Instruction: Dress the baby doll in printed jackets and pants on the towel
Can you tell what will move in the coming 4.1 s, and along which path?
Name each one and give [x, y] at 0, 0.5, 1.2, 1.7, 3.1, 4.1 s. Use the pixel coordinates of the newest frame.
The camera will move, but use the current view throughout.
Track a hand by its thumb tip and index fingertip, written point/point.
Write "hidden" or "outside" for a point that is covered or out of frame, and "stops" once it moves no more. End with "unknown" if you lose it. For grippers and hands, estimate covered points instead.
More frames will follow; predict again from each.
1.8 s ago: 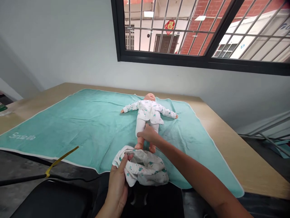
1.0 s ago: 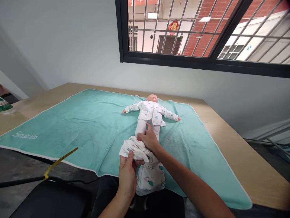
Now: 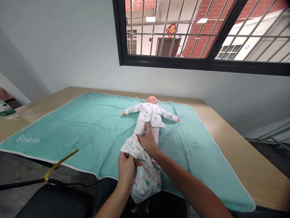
white printed baby pants: [144, 168] [145, 169] [144, 167] [142, 166] [144, 159] [144, 153]
left hand: [137, 150]/[133, 143] [139, 151]/[136, 145] [135, 151]/[132, 143] [133, 146]/[131, 141] [135, 151]/[136, 154] [136, 153]/[139, 150]
right hand: [137, 135]/[145, 123] [137, 135]/[144, 123] [136, 148]/[137, 147] [137, 150]/[136, 149] [146, 132]/[145, 132] [140, 120]/[141, 121]

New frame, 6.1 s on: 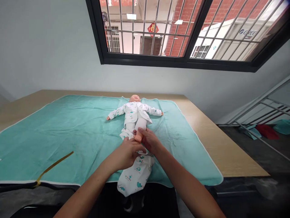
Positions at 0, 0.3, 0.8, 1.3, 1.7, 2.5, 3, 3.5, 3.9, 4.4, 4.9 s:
white printed baby pants: [137, 168] [137, 165] [138, 166] [136, 162] [136, 161] [136, 166] [135, 161] [135, 159] [137, 162] [137, 159] [133, 152]
left hand: [139, 153]/[146, 154] [136, 143]/[143, 145] [142, 151]/[148, 149] [137, 140]/[145, 141] [139, 138]/[143, 134] [134, 151]/[136, 153] [139, 132]/[141, 133] [137, 132]/[138, 130] [137, 145]/[138, 141] [136, 138]/[135, 139] [138, 121]/[138, 121]

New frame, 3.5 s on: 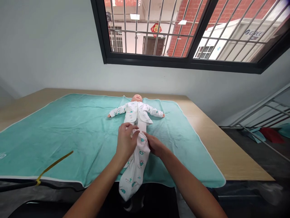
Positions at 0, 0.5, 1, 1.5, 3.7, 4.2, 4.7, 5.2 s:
white printed baby pants: [136, 159] [138, 162] [138, 158] [134, 151] [138, 138] [140, 132] stops
left hand: [138, 131]/[139, 129] [138, 145]/[139, 140] [137, 138]/[136, 138] [139, 120]/[139, 121] [137, 120]/[138, 122] [145, 142]/[139, 127] [144, 141]/[132, 125] [136, 141]/[136, 142]
right hand: [142, 132]/[139, 136] [144, 125]/[149, 137] [142, 114]/[146, 124] [142, 122]/[143, 127] [142, 124]/[140, 127] [141, 125]/[139, 127] [141, 124]/[140, 125] [142, 125]/[140, 125]

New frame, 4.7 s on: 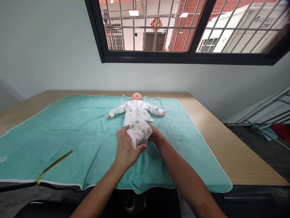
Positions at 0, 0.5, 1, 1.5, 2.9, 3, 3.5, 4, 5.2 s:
white printed baby pants: [138, 131] [136, 132] [136, 131] [136, 137] [135, 131] [135, 131] [136, 130] [136, 137] [132, 140]
left hand: [141, 144]/[128, 128] [133, 144]/[133, 145] [132, 142]/[131, 146] [127, 136]/[126, 142] [138, 147]/[134, 149] [138, 146]/[134, 148] [145, 150]/[138, 150] [135, 146]/[132, 141] [133, 132]/[138, 135]

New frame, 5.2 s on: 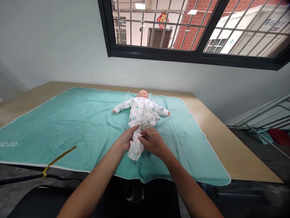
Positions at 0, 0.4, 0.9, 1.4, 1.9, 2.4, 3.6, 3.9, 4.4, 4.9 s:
white printed baby pants: [140, 133] [139, 131] [140, 129] [145, 127] [142, 125] [141, 125] [142, 124] [141, 124] [141, 129] [141, 129]
left hand: [140, 126]/[145, 129] [133, 119]/[141, 124] [135, 116]/[135, 118] [135, 115]/[136, 120] [133, 109]/[133, 109] [137, 129]/[135, 128] unknown
right hand: [141, 138]/[140, 137] [144, 125]/[144, 126] [145, 131]/[145, 131] [146, 141]/[145, 137] [140, 142]/[141, 141] [136, 144]/[138, 141] [134, 141]/[133, 142] [129, 147]/[129, 150] [150, 111]/[152, 110] [151, 116]/[150, 113]

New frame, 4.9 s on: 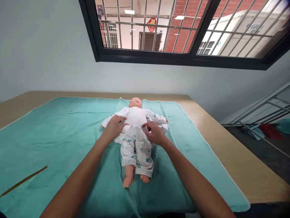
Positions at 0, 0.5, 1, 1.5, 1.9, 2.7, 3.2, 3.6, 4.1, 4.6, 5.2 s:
white printed baby pants: [136, 147] [137, 151] [137, 141] [137, 140] [133, 141] [140, 146] [140, 144] [138, 144] [138, 139] [139, 143] [138, 145]
left hand: [124, 123]/[123, 118] [133, 138]/[129, 140] [126, 118]/[126, 121] unknown
right hand: [147, 130]/[147, 126] [146, 135]/[145, 134] [151, 127]/[147, 124] [147, 116]/[144, 117] [145, 115]/[139, 117] [137, 123]/[137, 120] [136, 110]/[136, 109] [142, 127]/[145, 124] [144, 138]/[142, 131] [143, 132]/[145, 126] [148, 120]/[147, 117]

